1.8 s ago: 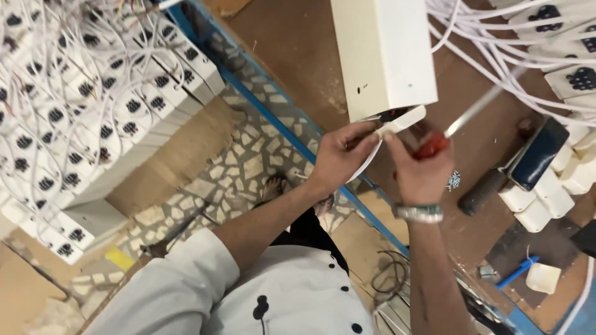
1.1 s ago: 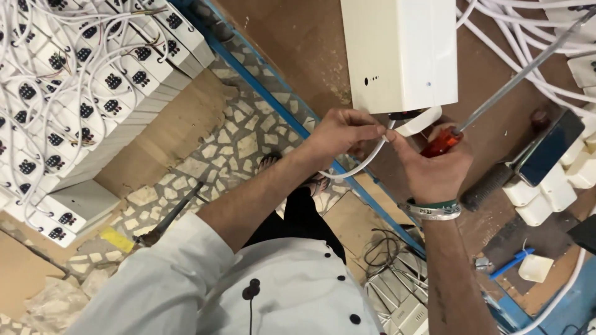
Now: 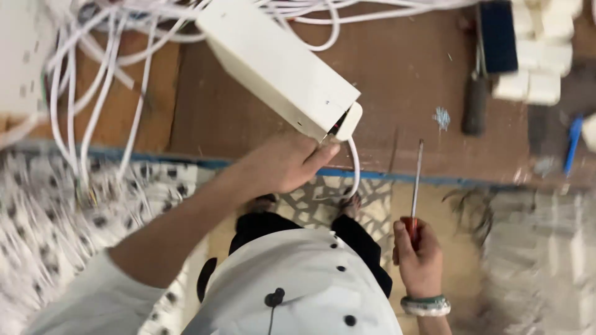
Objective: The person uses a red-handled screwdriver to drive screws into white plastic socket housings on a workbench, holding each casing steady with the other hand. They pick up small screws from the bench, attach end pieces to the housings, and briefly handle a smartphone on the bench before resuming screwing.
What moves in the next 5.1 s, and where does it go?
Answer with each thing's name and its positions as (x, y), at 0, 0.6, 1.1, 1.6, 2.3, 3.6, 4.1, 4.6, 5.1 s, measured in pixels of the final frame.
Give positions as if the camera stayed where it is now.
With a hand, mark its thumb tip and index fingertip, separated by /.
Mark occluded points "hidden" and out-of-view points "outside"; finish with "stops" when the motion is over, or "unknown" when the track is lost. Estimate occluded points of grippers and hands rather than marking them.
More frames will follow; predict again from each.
red-handled screwdriver: (413, 218) (361, 228) (354, 220) (350, 214) (355, 209) (368, 216) (388, 225) (445, 165) (432, 143)
white box housing with cable: (277, 67) (311, 52) (310, 66) (312, 59) (310, 53) (312, 51) (306, 42) stops
white plastic end cap: (349, 122) (370, 125) (386, 128) (394, 121) (391, 119) (396, 117) (381, 101) stops
left hand: (337, 148)/(323, 161) (373, 126)/(389, 112) (372, 127)/(387, 112) (377, 133)/(391, 121) (376, 131)/(387, 114) (379, 130)/(396, 114) (370, 181)/(382, 158) (370, 143)/(367, 126) (370, 141)/(364, 125)
right hand: (397, 224)/(398, 226) (346, 242)/(368, 235) (341, 235)/(362, 226) (338, 234)/(359, 219) (344, 229)/(364, 216) (358, 229)/(370, 221) (377, 237)/(370, 235) (437, 192)/(451, 176) (433, 159)/(427, 168)

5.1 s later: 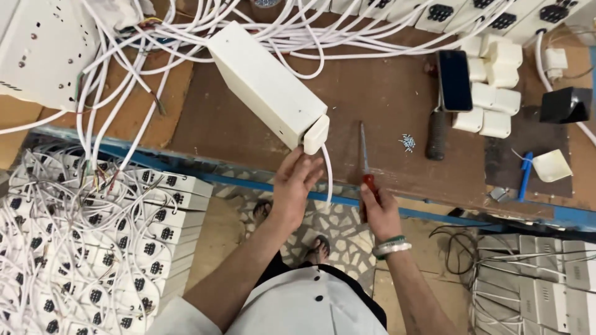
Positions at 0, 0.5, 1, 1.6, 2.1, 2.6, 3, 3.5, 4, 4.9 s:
red-handled screwdriver: (367, 174) (372, 215) (381, 196) (381, 190) (375, 194) (370, 193) (372, 195) (371, 193) (375, 201) (381, 194)
white box housing with cable: (267, 84) (267, 84) (269, 86) (272, 89) (269, 87) (273, 87) (273, 87) (275, 91) (274, 94) (273, 96)
left hand: (305, 162)/(305, 149) (301, 152)/(309, 146) (301, 151)/(307, 150) (301, 150)/(307, 150) (300, 150)/(306, 150) (317, 153)/(309, 143) (304, 150)/(309, 141) (300, 151)/(308, 142) (300, 149)/(314, 147) (301, 157)/(306, 152)
right hand: (365, 187)/(364, 196) (383, 231)/(384, 219) (394, 209)/(391, 193) (386, 203)/(387, 187) (394, 197)/(382, 191) (380, 204)/(378, 188) (395, 199)/(379, 202) (380, 210)/(382, 188) (394, 201)/(379, 198) (397, 196)/(385, 190)

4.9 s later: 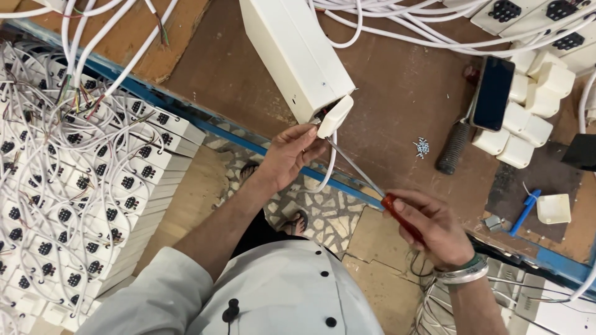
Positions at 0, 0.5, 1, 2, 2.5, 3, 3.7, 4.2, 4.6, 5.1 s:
red-handled screwdriver: (385, 196) (386, 195) (392, 194) (387, 194) (373, 183) (369, 171) (381, 173) (402, 180) (358, 223) (344, 228)
white box housing with cable: (297, 53) (297, 54) (296, 55) (296, 55) (297, 56) (299, 58) (298, 60) (300, 59) (292, 44) (292, 33)
right hand: (401, 204)/(390, 193) (398, 201)/(389, 192) (407, 189)/(405, 199) (381, 196)/(396, 187) (373, 185)/(372, 186) (358, 171)/(364, 169) (346, 156)/(347, 154) (345, 153)/(347, 148) (383, 170)/(372, 173) (338, 248)/(345, 226)

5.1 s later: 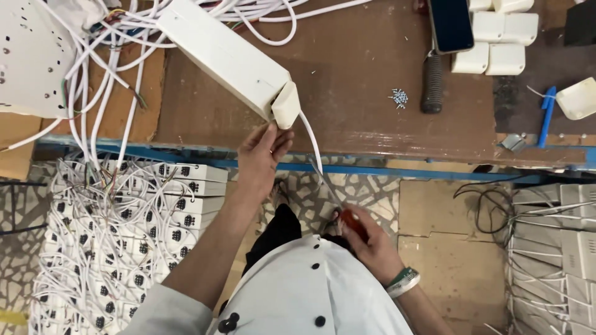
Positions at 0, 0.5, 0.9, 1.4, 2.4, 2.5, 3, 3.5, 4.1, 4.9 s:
red-handled screwdriver: (342, 208) (356, 175) (353, 175) (347, 166) (339, 164) (339, 164) (338, 165) (330, 164) (333, 171) (333, 177)
white box housing with cable: (225, 58) (230, 65) (229, 69) (232, 70) (237, 71) (239, 73) (238, 74) (230, 62) (230, 62) (239, 61)
left hand: (271, 127)/(278, 122) (278, 129)/(284, 123) (288, 135)/(286, 122) (282, 128)/(289, 121) (282, 124)/(291, 117) (282, 125)/(292, 118) (286, 126)/(293, 120) (299, 135)/(307, 132) (302, 136)/(309, 141) outside
right hand: (342, 229)/(343, 207) (361, 193)/(364, 168) (358, 194)/(359, 169) (354, 183)/(358, 163) (346, 173)/(344, 171) (346, 172)/(344, 171) (347, 170)/(345, 174) (341, 181)/(346, 166) (341, 188)/(347, 175) unknown

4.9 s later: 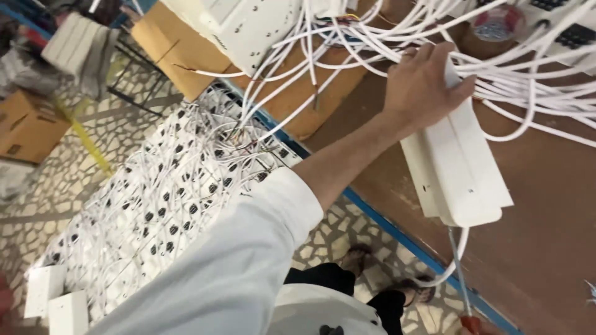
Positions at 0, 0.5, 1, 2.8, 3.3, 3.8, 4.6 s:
red-handled screwdriver: (471, 333) outside (456, 334) (446, 328) (449, 328) (464, 324) (497, 325)
white box housing with cable: (453, 149) (438, 165) (437, 168) (429, 164) hidden hidden (448, 163)
white plastic end cap: (475, 214) (455, 235) (454, 236) (439, 229) hidden hidden (483, 229)
left hand: (469, 83)/(446, 45) (467, 112)/(448, 98) (465, 110)/(442, 107) (460, 110)/(444, 103) unknown

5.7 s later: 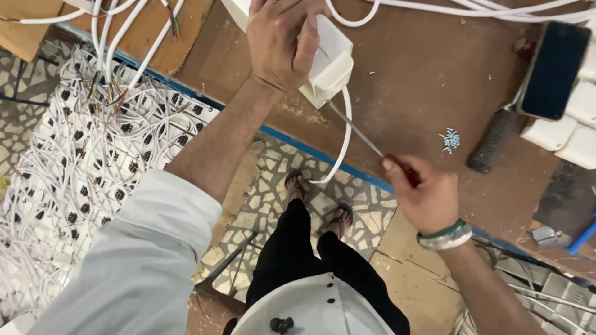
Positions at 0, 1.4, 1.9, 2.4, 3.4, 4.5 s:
red-handled screwdriver: (385, 157) (383, 153) (380, 155) (409, 143) (420, 131) (419, 127)
white box housing with cable: (287, 35) (301, 43) (290, 38) (276, 34) stops
left hand: (313, 20)/(322, 14) (310, 19)/(300, 27) (306, 25)/(316, 15) (305, 32)/(313, 17) (308, 31)/(315, 12) (316, 40)/(315, 17)
right hand: (392, 162)/(398, 158) (392, 162)/(383, 162) (386, 165)/(382, 159) (410, 157)/(413, 144) (420, 142)/(429, 129) (416, 149)/(428, 131)

